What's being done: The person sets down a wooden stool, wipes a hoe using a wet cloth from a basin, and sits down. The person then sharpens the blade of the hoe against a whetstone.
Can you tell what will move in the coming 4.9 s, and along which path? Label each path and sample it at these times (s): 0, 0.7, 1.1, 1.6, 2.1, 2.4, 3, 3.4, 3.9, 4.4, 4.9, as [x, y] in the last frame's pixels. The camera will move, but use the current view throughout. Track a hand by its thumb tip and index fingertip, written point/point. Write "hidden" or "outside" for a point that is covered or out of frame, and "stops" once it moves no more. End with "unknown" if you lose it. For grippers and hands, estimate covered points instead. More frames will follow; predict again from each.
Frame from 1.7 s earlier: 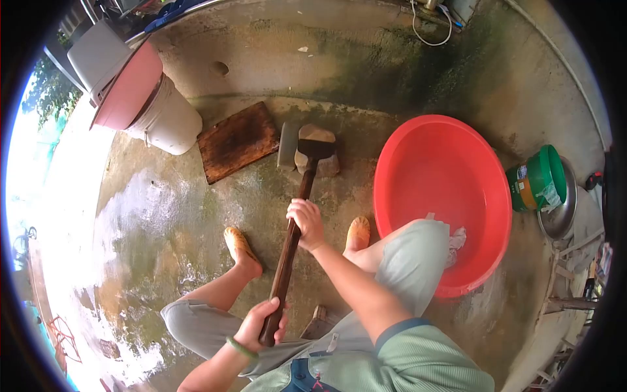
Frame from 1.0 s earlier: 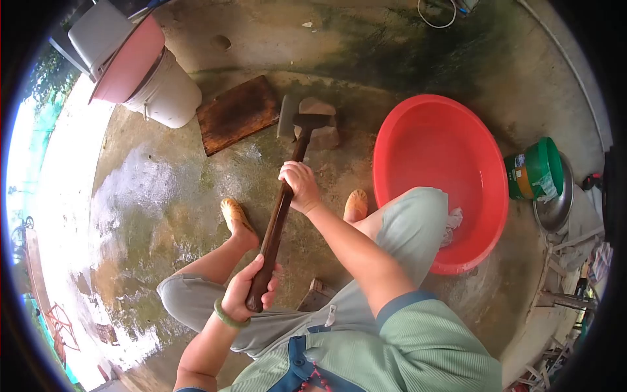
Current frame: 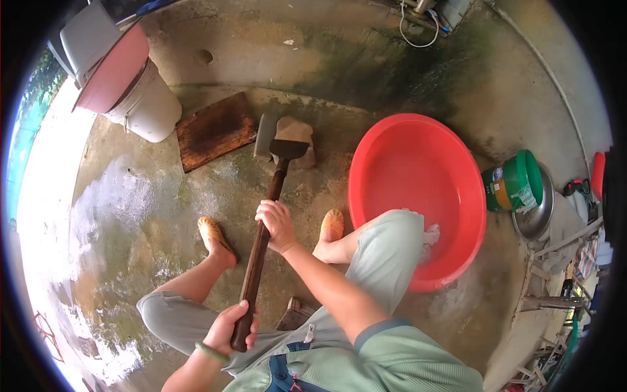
hoe with dark wooden handle: [262, 236] [262, 221] [266, 214] [263, 231] [257, 244] [261, 215] [268, 235] [269, 242] [273, 240] [273, 227] [275, 225]
left hand: [243, 304]/[258, 316] [241, 281]/[256, 294] [250, 270]/[264, 283] [248, 292]/[263, 305] [243, 308]/[257, 321] [247, 270]/[262, 285] [246, 287]/[257, 311] [248, 300]/[257, 321] [253, 296]/[264, 317] [255, 279]/[267, 299] [255, 281]/[269, 302]
right hand: [260, 222]/[262, 217] [260, 210]/[261, 204] [265, 199]/[266, 194] [260, 216]/[262, 213] [253, 230]/[254, 227] [260, 205]/[260, 199] [267, 216]/[267, 212] [269, 228]/[267, 225] [273, 227]/[271, 222] [274, 212]/[272, 210] [273, 184]/[276, 188]

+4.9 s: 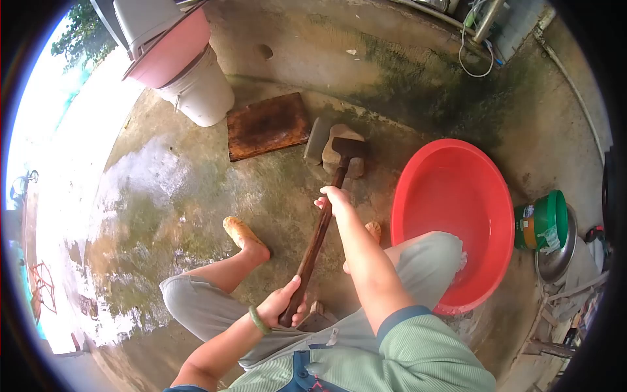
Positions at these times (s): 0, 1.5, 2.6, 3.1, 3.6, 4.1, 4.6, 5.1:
hoe with dark wooden handle: [321, 227] [307, 202] [310, 210] [313, 202] [311, 217] [307, 234] [303, 215] [305, 203]
left hand: [295, 278]/[304, 301] [263, 239]/[288, 248] [283, 298]/[284, 291] [281, 291]/[284, 287] [278, 309]/[280, 307] [291, 340]/[290, 338] [275, 311]/[278, 307] [270, 291]/[278, 286]
right hand: [323, 188]/[324, 192] [314, 155]/[320, 161] [315, 169]/[320, 175] [317, 166]/[322, 172] [315, 180]/[320, 185] [303, 200]/[307, 204] [306, 181]/[309, 185] [306, 171]/[310, 176]

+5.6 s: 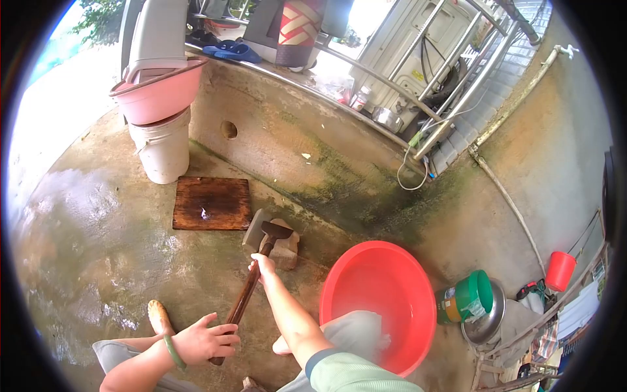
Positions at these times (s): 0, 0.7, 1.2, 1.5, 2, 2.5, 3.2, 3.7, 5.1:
hoe with dark wooden handle: [249, 284] [242, 293] [247, 284] [246, 305] [247, 293] [250, 292] [254, 318] [250, 314] [251, 312]
left hand: [222, 358]/[231, 353] [227, 322]/[238, 337] [230, 317]/[232, 337] [233, 340]/[235, 359] [227, 320]/[228, 340] [231, 317]/[229, 339] [237, 348]/[236, 370] [232, 345]/[232, 365] [232, 343]/[231, 364]
right hand: [252, 254]/[254, 258] [247, 260]/[249, 265] [249, 261]/[251, 264] [248, 277]/[249, 282] [250, 265]/[253, 269] [258, 265]/[261, 269] [259, 290]/[261, 293] [256, 285]/[259, 289] [258, 284]/[260, 288]

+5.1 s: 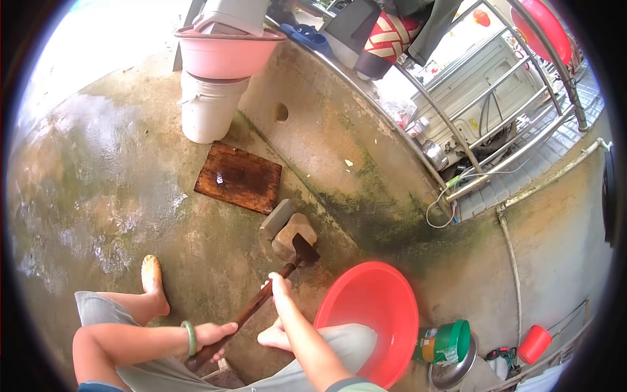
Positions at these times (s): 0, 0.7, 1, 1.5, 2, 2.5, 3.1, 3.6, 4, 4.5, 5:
hoe with dark wooden handle: [259, 300] [258, 302] [258, 289] [261, 284] [261, 288] [264, 295] [260, 301] [262, 298] [258, 302] [254, 296] [253, 288]
left hand: [235, 327]/[225, 347] [238, 330]/[230, 349] [237, 309]/[228, 328] [239, 306]/[232, 325] [239, 315]/[233, 334] [243, 324]/[235, 343] [236, 332]/[228, 348] [239, 328]/[232, 346] [236, 336]/[231, 356] [233, 332]/[230, 352] [234, 318]/[228, 333]
right hand: [270, 273]/[271, 277] [270, 273]/[270, 277] [273, 260]/[274, 264] [272, 257]/[274, 262] [271, 260]/[271, 265] [274, 269]/[273, 273] [271, 277]/[268, 283] [272, 272]/[271, 278] [264, 277]/[264, 282] [259, 270]/[258, 277] [262, 259]/[262, 265]

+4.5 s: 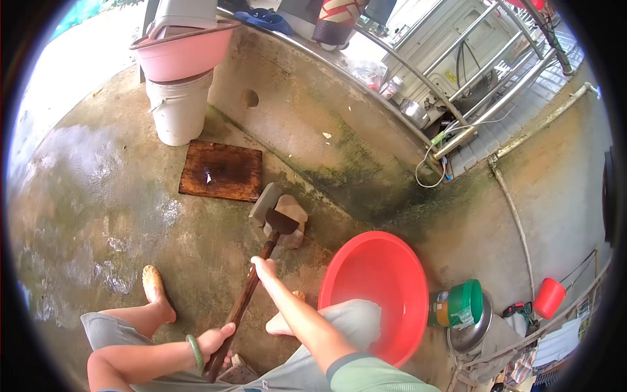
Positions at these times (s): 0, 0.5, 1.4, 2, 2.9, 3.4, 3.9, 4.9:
hoe with dark wooden handle: [249, 286] [247, 278] [260, 279] [259, 264] [263, 269] [253, 285] [252, 283] [279, 247]
left hand: [231, 326]/[232, 347] [230, 312]/[228, 328] [243, 308]/[237, 325] [237, 295]/[230, 314] [244, 322]/[232, 337] [233, 322]/[229, 339] [235, 329]/[227, 344] [213, 316]/[206, 306]
right hand: [252, 259]/[252, 266] [252, 248]/[254, 254] [269, 246]/[270, 252] [266, 239]/[269, 251] [338, 232]/[330, 233] [264, 263]/[261, 254] [262, 263]/[260, 257] [276, 240]/[274, 234]

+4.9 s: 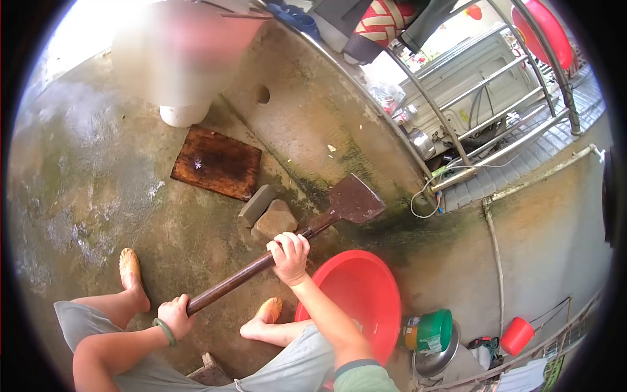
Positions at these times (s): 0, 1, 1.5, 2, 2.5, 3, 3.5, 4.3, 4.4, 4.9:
hoe with dark wooden handle: [274, 257] [249, 288] [239, 272] [246, 283] [246, 294] [244, 292] [255, 262] [253, 302] [265, 286] [266, 284]
left hand: [194, 316]/[188, 305] [225, 331]/[226, 339] [215, 313]/[200, 317] [226, 343]/[215, 339] [224, 352]/[213, 350] [217, 347]/[208, 346] [225, 312]/[220, 302] [222, 360]/[225, 373] [237, 335]/[238, 348] [233, 329]/[235, 343]
right hand: [273, 250]/[272, 243] [260, 273]/[256, 267] [248, 263]/[248, 258] [252, 273]/[251, 269] [256, 282]/[253, 278] [252, 282]/[250, 281] [263, 247]/[264, 239] [239, 295]/[246, 293] [253, 278]/[260, 276] [255, 274]/[261, 273]

